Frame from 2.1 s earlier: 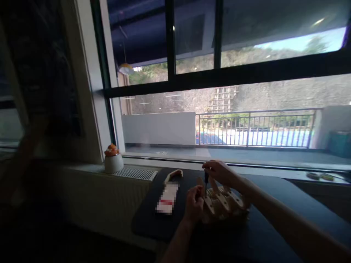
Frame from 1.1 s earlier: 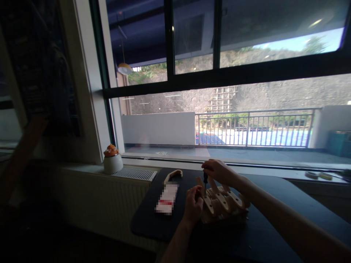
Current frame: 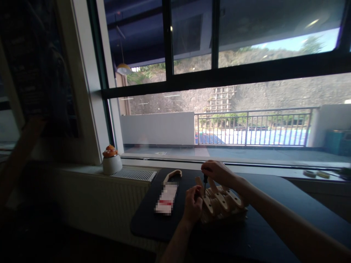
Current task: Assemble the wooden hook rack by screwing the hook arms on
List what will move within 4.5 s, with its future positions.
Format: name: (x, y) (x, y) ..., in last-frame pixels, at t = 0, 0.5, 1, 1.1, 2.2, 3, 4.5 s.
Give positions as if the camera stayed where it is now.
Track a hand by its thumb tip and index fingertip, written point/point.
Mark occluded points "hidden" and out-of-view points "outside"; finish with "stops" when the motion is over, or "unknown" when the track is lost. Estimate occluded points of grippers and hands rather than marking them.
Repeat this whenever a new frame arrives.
left hand: (198, 199)/(201, 188) (199, 199)/(201, 188) (199, 199)/(201, 188) (198, 199)/(201, 188) (205, 172)/(205, 166) (204, 171)/(204, 164) (205, 172)/(205, 167)
right hand: (200, 172)/(198, 166) (199, 172)/(198, 166) (201, 175)/(200, 169) (201, 175)/(200, 170) (226, 180)/(225, 180) (232, 201)/(230, 201) (234, 202)/(231, 195)

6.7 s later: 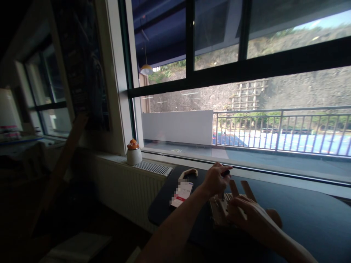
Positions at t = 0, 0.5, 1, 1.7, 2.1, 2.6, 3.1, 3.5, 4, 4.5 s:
small dark-handled screwdriver: (224, 180) (223, 182) (224, 183) (223, 182) (224, 181) (228, 182) (222, 182) (227, 182) (230, 184) (228, 190)
wooden hook rack: (241, 213) (244, 215) (244, 215) (244, 215) (244, 215) (245, 216) (249, 217) (251, 218) stops
left hand: (231, 176)/(233, 167) (226, 175)/(228, 172) (225, 182)/(226, 181) (224, 190)/(224, 191) (224, 190)/(225, 192) (228, 192)/(228, 194) (226, 192)/(227, 199) (223, 199)/(232, 203) (231, 200)/(233, 202) (226, 209)/(224, 197)
right hand: (231, 215)/(231, 213) (227, 168)/(223, 169) (221, 173)/(219, 167) (219, 174)/(217, 168) (219, 174)/(218, 169) (227, 175)/(227, 171) (215, 175)/(215, 169) (219, 179)/(219, 173) (228, 179)/(224, 169) (225, 193)/(224, 188)

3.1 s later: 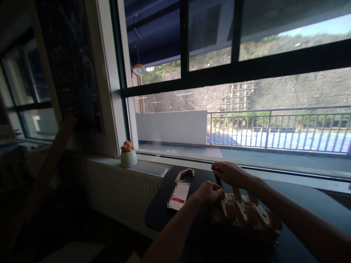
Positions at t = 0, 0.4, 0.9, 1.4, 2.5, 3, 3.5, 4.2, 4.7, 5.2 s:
small dark-handled screwdriver: (218, 181) (223, 181) (226, 183) (224, 188) (221, 193) (221, 190) (222, 193) (229, 179) (226, 182) (225, 182)
wooden hook rack: (245, 214) (247, 215) (247, 216) (248, 216) stops
left hand: (222, 190)/(223, 198) (220, 197)/(228, 201) (227, 199)/(229, 200) (222, 207)/(220, 196) (227, 210)/(222, 199) (226, 210)/(221, 198) (228, 205)/(224, 196) (223, 198)/(226, 199) stops
right hand: (212, 174)/(211, 169) (215, 178)/(214, 173) (224, 178)/(219, 169) (221, 191)/(220, 187) (219, 194)/(221, 193) (220, 192)/(220, 188) (220, 196)/(218, 190) (226, 174)/(222, 165) (221, 176)/(220, 171) (220, 177)/(219, 172)

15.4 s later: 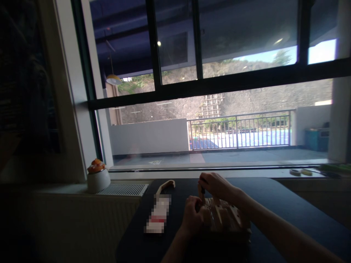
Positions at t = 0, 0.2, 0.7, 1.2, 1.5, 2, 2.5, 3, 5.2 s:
wooden hook rack: (223, 219) (224, 219) (223, 219) (223, 219) (223, 219) (223, 220) (223, 219) (223, 219) (212, 198)

